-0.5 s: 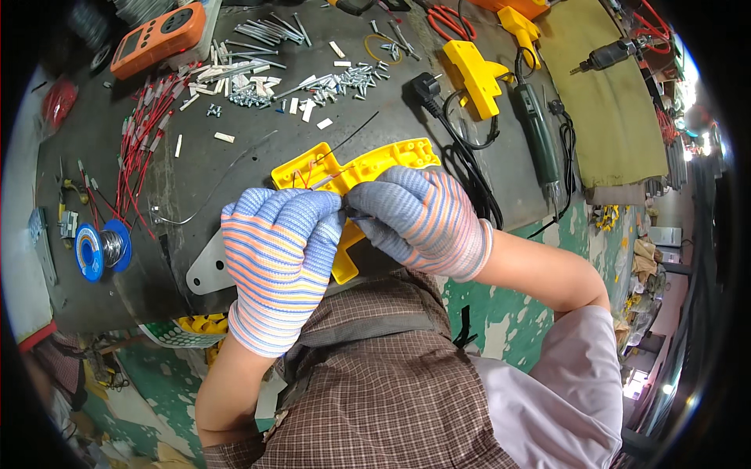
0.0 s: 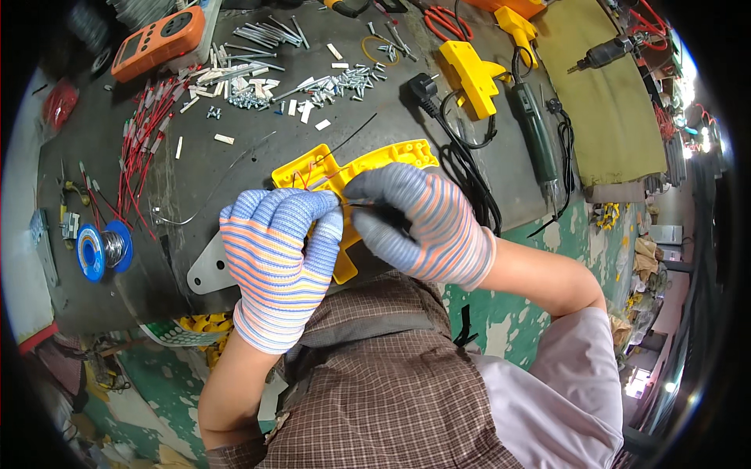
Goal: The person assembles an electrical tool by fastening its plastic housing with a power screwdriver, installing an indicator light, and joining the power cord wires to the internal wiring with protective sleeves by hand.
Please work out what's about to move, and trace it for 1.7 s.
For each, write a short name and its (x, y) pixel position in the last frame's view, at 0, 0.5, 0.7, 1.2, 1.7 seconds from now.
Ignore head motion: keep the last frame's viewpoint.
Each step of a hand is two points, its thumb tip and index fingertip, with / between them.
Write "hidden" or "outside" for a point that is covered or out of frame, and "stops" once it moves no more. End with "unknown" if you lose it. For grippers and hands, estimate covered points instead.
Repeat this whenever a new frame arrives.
black power cord with plug: (472, 182) (471, 165) (491, 175) (487, 169) (476, 162)
thin black wire: (349, 138) (349, 138) (349, 138) (335, 126) (330, 122)
left hand: (331, 215)/(325, 207) (316, 212)/(314, 208) (305, 237)/(292, 212) (343, 136)/(340, 135) (326, 124)/(331, 117)
right hand: (358, 226)/(355, 199) (401, 185)/(387, 191) (421, 158)/(402, 158) (381, 162)/(386, 155) (340, 149)/(339, 149)

